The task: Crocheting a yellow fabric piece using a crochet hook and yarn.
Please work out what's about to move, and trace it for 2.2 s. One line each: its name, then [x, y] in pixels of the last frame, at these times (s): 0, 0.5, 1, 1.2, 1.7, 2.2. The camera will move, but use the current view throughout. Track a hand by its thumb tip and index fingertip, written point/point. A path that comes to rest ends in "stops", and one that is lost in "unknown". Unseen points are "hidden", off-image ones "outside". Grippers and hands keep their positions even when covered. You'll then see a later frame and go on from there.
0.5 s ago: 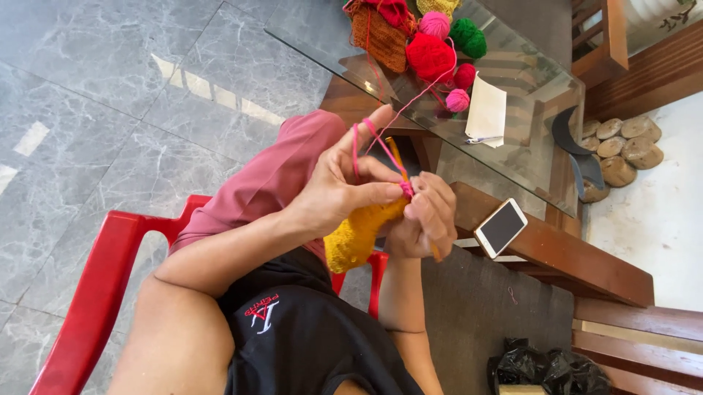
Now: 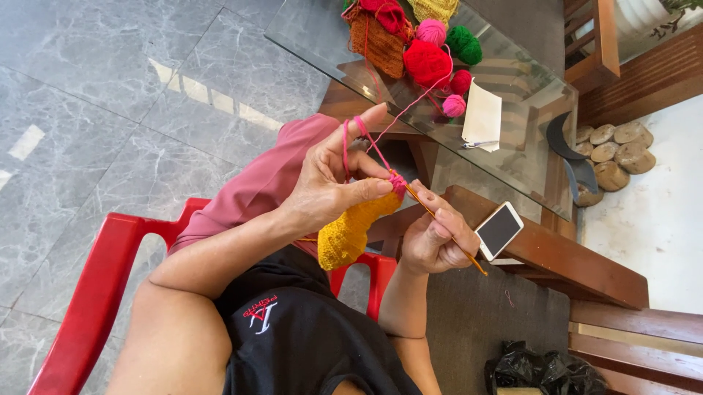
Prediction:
yellow crochet piece with pink edging: [356, 225] [340, 228] [337, 231] [344, 231] [361, 236] [337, 237]
golden-orange crochet hook: [444, 228] [447, 236] [447, 240] [448, 240] [456, 236] [447, 243]
left hand: [392, 190]/[382, 108] [381, 197]/[398, 130] [376, 204]/[406, 156] [391, 210]/[400, 129] [401, 209]/[379, 109] [378, 205]/[398, 128]
right hand: [447, 236]/[442, 217] [454, 249]/[447, 230] [452, 255]/[444, 236] [450, 254]/[445, 234] [459, 245]/[453, 228] [454, 256]/[446, 239]

